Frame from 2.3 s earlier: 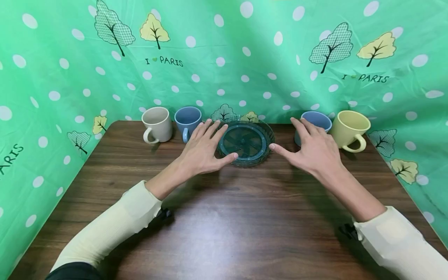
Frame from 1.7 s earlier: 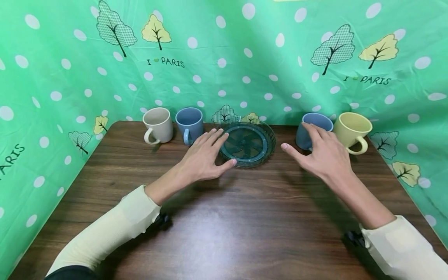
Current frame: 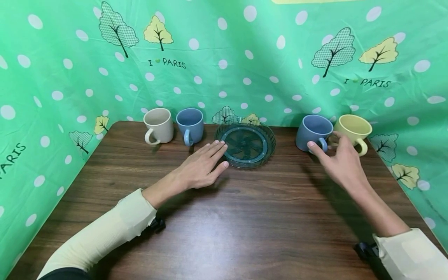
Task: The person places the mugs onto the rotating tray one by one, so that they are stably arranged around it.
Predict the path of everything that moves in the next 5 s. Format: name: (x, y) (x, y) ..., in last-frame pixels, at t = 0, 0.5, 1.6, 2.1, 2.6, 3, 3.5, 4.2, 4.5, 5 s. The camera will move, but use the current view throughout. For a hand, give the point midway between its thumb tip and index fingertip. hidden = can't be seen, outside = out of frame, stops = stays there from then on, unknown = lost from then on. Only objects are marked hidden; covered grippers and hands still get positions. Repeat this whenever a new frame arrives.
blue mug: (314, 133) (314, 133) (314, 133) (314, 133) (315, 133) (314, 133) (311, 130) (302, 127) (299, 126) (293, 123)
right hand: (330, 136) (332, 140) (327, 143) (324, 142) (322, 145) (323, 146) (321, 144) (313, 141) (310, 140) (306, 137)

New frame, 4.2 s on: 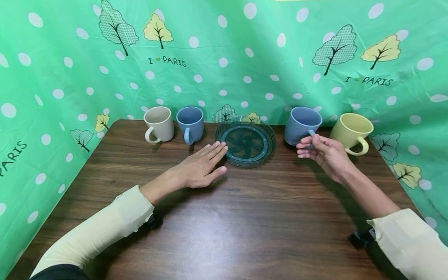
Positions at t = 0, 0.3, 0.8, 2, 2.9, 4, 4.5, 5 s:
blue mug: (302, 126) (299, 125) (293, 121) (276, 125) (266, 131) (252, 137) (248, 139) (248, 139)
right hand: (314, 140) (311, 138) (307, 136) (292, 140) (282, 145) (270, 151) stops

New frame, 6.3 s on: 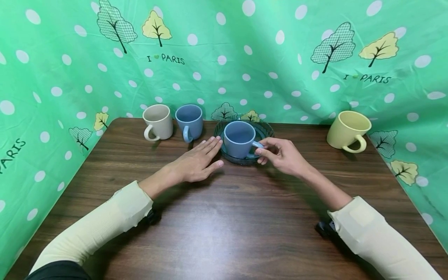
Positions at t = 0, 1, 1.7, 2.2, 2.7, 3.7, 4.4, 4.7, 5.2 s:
right hand: (263, 151) (261, 151) (293, 140) (321, 135) (339, 132) (368, 129) (380, 133) (378, 135) (373, 137)

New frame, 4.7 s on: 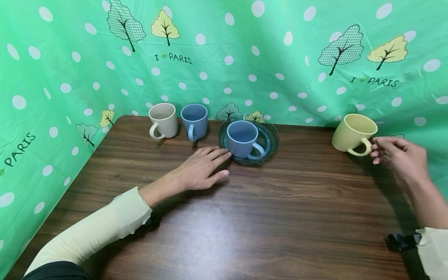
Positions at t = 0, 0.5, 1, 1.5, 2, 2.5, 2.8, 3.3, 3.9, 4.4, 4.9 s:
blue mug: (242, 139) (239, 138) (237, 136) (236, 136) (234, 134) (233, 133) (232, 132) (232, 131) stops
yellow mug: (354, 133) (354, 133) (354, 133) (354, 133) (355, 133) (355, 133) (355, 133) (354, 133) (344, 133) (337, 133) (333, 130)
left hand: (236, 163) (233, 161) (231, 159) (230, 157) unknown
right hand: (384, 139) (379, 141) (371, 145) (367, 146) (366, 147) (366, 147) (367, 149) (366, 150) (359, 151) (354, 151) (349, 148)

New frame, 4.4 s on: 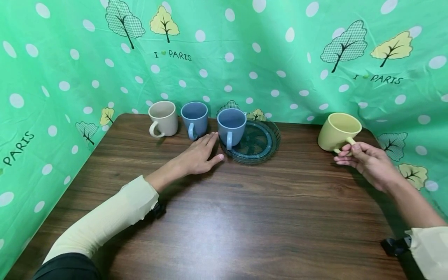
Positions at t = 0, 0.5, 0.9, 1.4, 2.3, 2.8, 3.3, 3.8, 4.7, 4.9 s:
yellow mug: (339, 131) (335, 129) (326, 126) (315, 123) (307, 121) (304, 118) (299, 117) (293, 116) (278, 122) (274, 125)
left hand: (227, 144) (228, 147) (227, 150) (228, 154) unknown
right hand: (356, 149) (351, 146) (344, 144) (335, 140) (326, 138) (324, 136) (320, 133) (315, 133) (303, 137) (300, 139)

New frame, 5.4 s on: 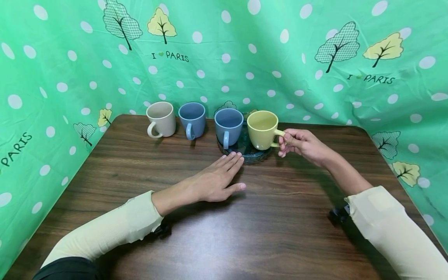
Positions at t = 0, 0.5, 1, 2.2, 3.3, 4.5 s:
yellow mug: (262, 130) (263, 130) (263, 129) (259, 135) (253, 139) (251, 139)
right hand: (289, 140) (286, 138) (288, 135) (285, 132) (280, 138) (279, 138)

